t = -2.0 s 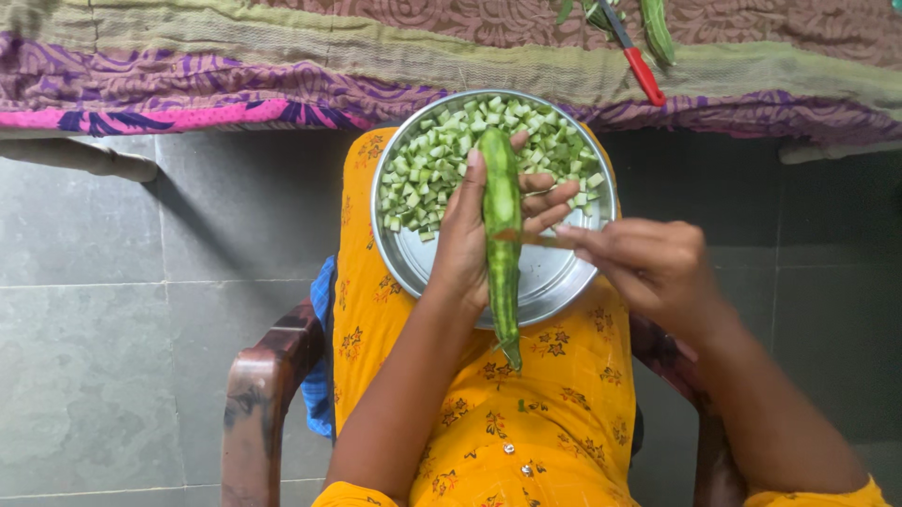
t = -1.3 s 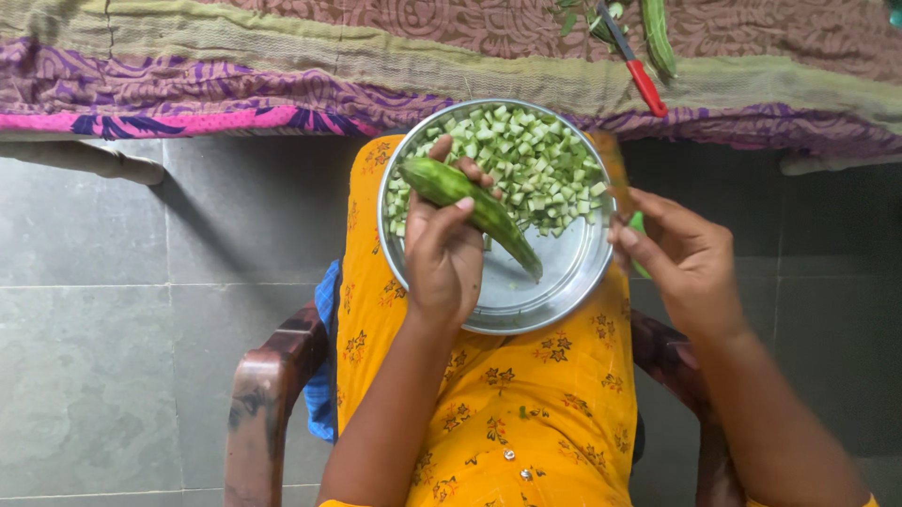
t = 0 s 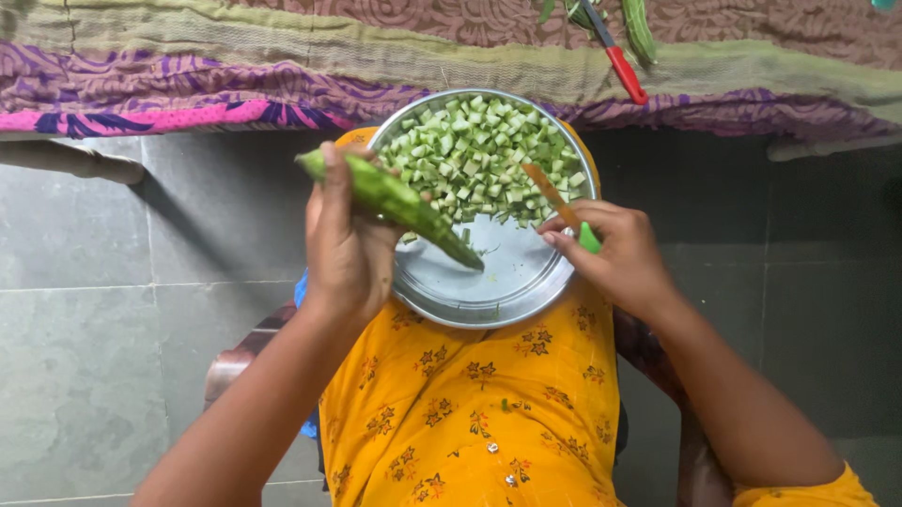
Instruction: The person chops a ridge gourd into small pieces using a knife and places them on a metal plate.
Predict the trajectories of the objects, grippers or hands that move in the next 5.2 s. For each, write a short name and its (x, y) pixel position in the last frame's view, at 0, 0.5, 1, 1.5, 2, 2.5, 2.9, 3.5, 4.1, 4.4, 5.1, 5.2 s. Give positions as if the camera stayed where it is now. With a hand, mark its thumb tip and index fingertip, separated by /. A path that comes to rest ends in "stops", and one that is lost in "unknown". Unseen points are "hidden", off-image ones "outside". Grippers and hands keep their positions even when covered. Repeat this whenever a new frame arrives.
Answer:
peeled green ridge gourd: (393, 200) (386, 224) (384, 216) (403, 232) (416, 242) (416, 246) (418, 246) (436, 239) (440, 232) (442, 232) (455, 232) (452, 231)
green-handled knife: (569, 217) (545, 203) (572, 177) (646, 154) (476, 207) (493, 208) (498, 194) (485, 207) (516, 185) (674, 133) (543, 301) (578, 283)
left hand: (319, 155)/(361, 155) (374, 209)/(361, 176) (367, 200)/(328, 152) (382, 217)/(363, 199) (401, 264)/(379, 225) (400, 269)/(379, 231) (398, 268)/(377, 230) (455, 262)/(440, 235) (446, 252)/(444, 240) (448, 243)/(453, 196) (444, 251)/(457, 217) (442, 253)/(451, 219)
right hand: (548, 237)/(546, 227) (530, 222)/(523, 202) (543, 210)/(545, 201) (622, 164)/(614, 152) (472, 231)/(470, 209) (478, 224)/(476, 215) (484, 217)/(482, 211) (465, 242)/(464, 241) (498, 219)/(495, 219) (629, 159)/(634, 149) (541, 320)/(523, 312) (581, 300)/(560, 294)

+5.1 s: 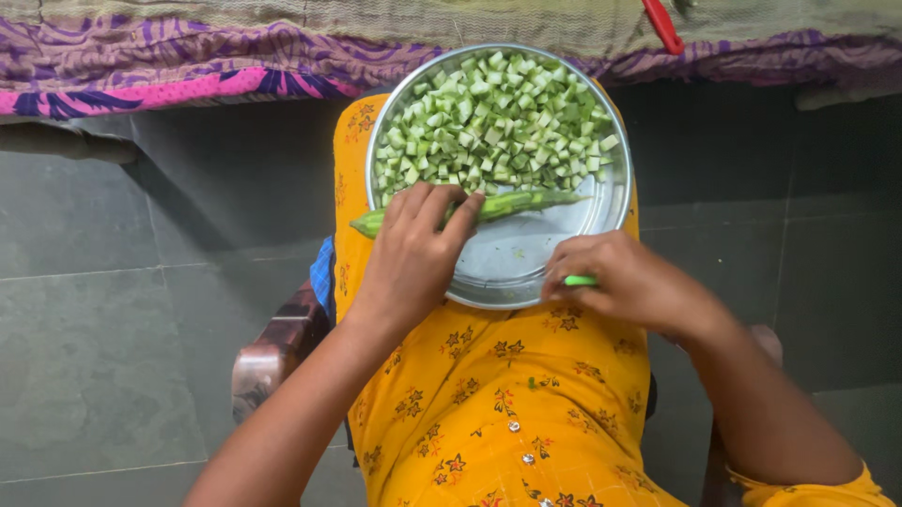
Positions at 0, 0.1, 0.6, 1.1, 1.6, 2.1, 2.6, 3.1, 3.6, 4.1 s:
peeled green ridge gourd: (476, 210) (473, 210) (481, 248) (452, 225) (447, 190) (453, 214) (456, 249) (436, 263) (445, 269) (443, 269)
green-handled knife: (569, 280) (606, 260) (625, 204) (728, 145) (550, 234) (582, 195) (594, 232) (561, 253) (571, 249) (563, 247)
left hand: (464, 231)/(478, 194) (463, 234)/(472, 196) (474, 267)/(482, 230) (445, 240)/(454, 209) (424, 220)/(430, 190) (448, 240)/(445, 205) (460, 269)/(487, 222) (462, 277)/(480, 232) (467, 278)/(514, 217) (468, 271)/(513, 217)
right hand: (567, 300)/(548, 292) (609, 278)/(587, 271) (572, 246)/(576, 167) (666, 170)/(665, 154) (525, 242)/(495, 225) (565, 217)/(550, 177) (593, 255)/(569, 210) (562, 273)/(544, 229) (577, 270)/(558, 230) (570, 261)/(549, 226)

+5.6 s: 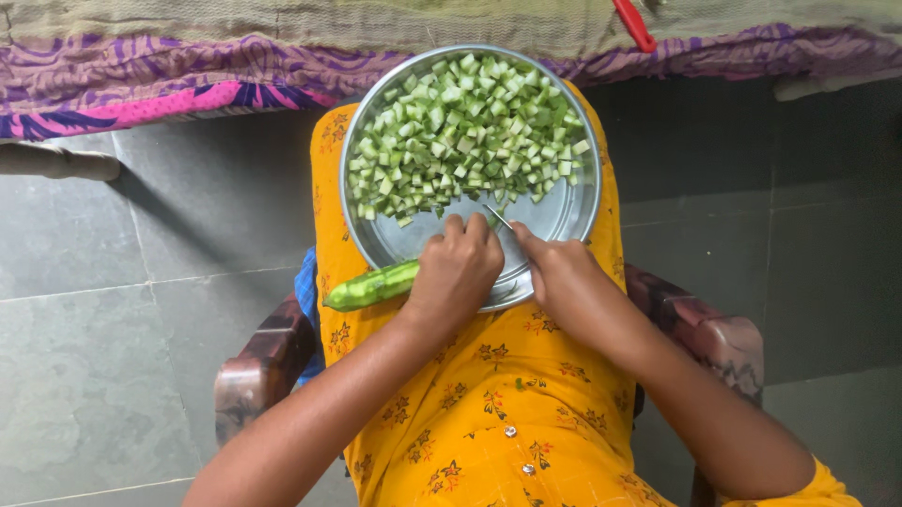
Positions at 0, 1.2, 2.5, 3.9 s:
peeled green ridge gourd: (414, 275) (428, 276) (487, 337) (446, 275)
green-handled knife: (521, 237) (601, 184) (637, 256) (525, 237)
left hand: (472, 250)/(472, 247) (503, 254)/(493, 228) (516, 259)/(532, 259) (396, 181)/(435, 166)
right hand: (534, 262)/(513, 221) (577, 211)/(567, 184) (556, 247)/(569, 240) (501, 272)/(474, 230)

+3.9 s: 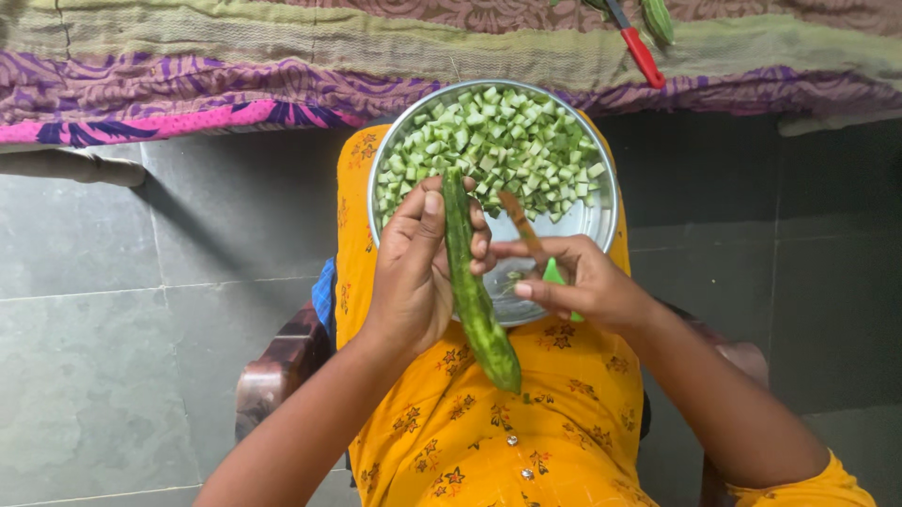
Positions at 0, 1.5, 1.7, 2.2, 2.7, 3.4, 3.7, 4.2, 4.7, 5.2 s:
peeled green ridge gourd: (471, 286) (418, 225) (428, 224) (448, 289) (428, 293) (430, 293) (430, 293) (428, 290) (415, 286) (429, 280)
green-handled knife: (541, 255) (569, 233) (560, 239) (556, 247) (550, 267) (542, 278) (544, 275) (527, 269) (558, 285) (530, 234)
left hand: (430, 196)/(464, 185) (326, 175)/(348, 168) (350, 176)/(338, 164) (523, 307)/(511, 247) (502, 273)/(486, 237) (494, 270)/(487, 241) (497, 269)/(490, 242) (494, 269)/(489, 240) (481, 253)/(472, 235) (460, 223)/(458, 222)
right hand: (518, 287)/(493, 247) (545, 250)/(531, 227) (524, 277)/(517, 240) (529, 269)/(515, 256) (558, 286)/(536, 250) (554, 296)/(529, 256) (559, 292)/(538, 254) (533, 288)/(514, 254) (575, 312)/(555, 278) (517, 256)/(516, 227)

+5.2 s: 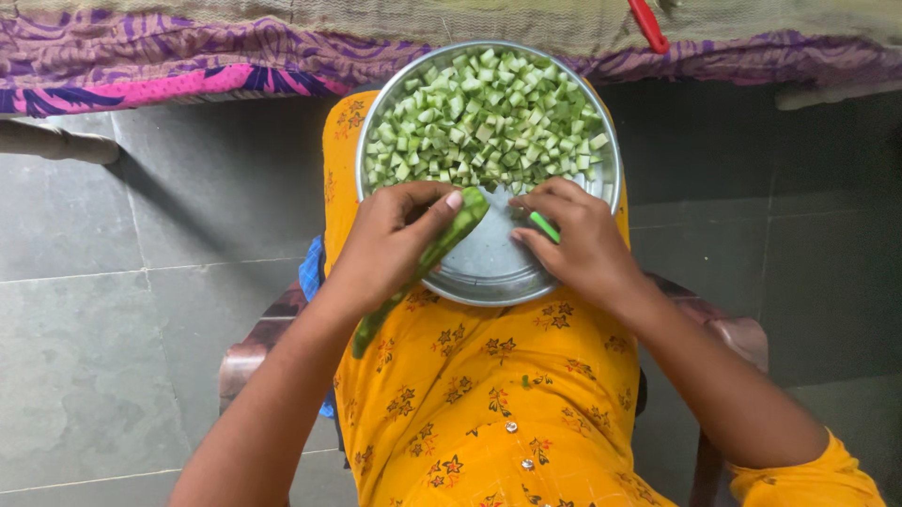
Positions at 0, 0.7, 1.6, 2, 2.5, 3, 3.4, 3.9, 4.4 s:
peeled green ridge gourd: (423, 263) (373, 221) (472, 259) (473, 274) (443, 288) (464, 289) (478, 295) (465, 287) (470, 287)
green-handled knife: (530, 213) (636, 160) (527, 243) (531, 249) (610, 189) (522, 279) (525, 274) (752, 135) (575, 254)
left hand: (455, 202)/(453, 201) (291, 133)/(354, 114) (400, 180)/(455, 162) (398, 182)/(450, 178) (376, 178)/(440, 180) (409, 187)/(477, 187) (439, 194)/(504, 205) (425, 184)/(490, 187) (433, 185)/(494, 167)
right hand: (516, 236)/(515, 205) (607, 198)/(610, 184) (507, 273)/(493, 259) (511, 280)/(506, 280) (571, 221)/(565, 204) (483, 317)/(481, 283) (491, 290)/(493, 278) (680, 141)/(698, 141) (521, 275)/(521, 254)

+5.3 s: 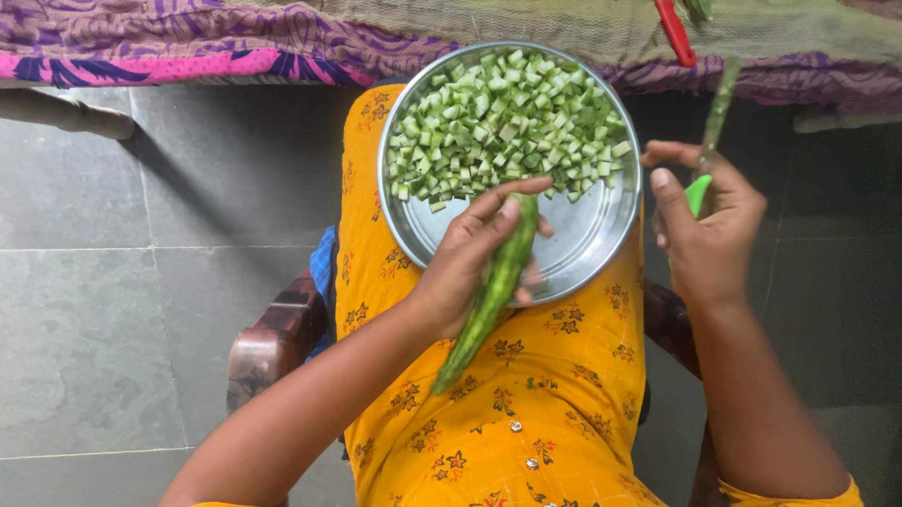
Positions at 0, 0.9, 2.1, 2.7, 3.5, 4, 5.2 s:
peeled green ridge gourd: (495, 294) (447, 273) (450, 272) (449, 272) (451, 269) (453, 269) (480, 156)
green-handled knife: (703, 169) (568, 267) (552, 269) (542, 272) (545, 259) (537, 256) (617, 208)
left hand: (501, 196)/(543, 184) (493, 252)/(500, 210) (502, 251)/(494, 217) (500, 254)/(495, 219) (502, 250)/(495, 218) (503, 251)/(496, 220) (547, 139)/(551, 95)
right hand: (655, 169)/(654, 140) (575, 301)/(559, 250) (557, 302)/(550, 250) (551, 305)/(542, 258) (548, 286)/(544, 239) (544, 284)/(534, 240) (610, 234)/(611, 193)

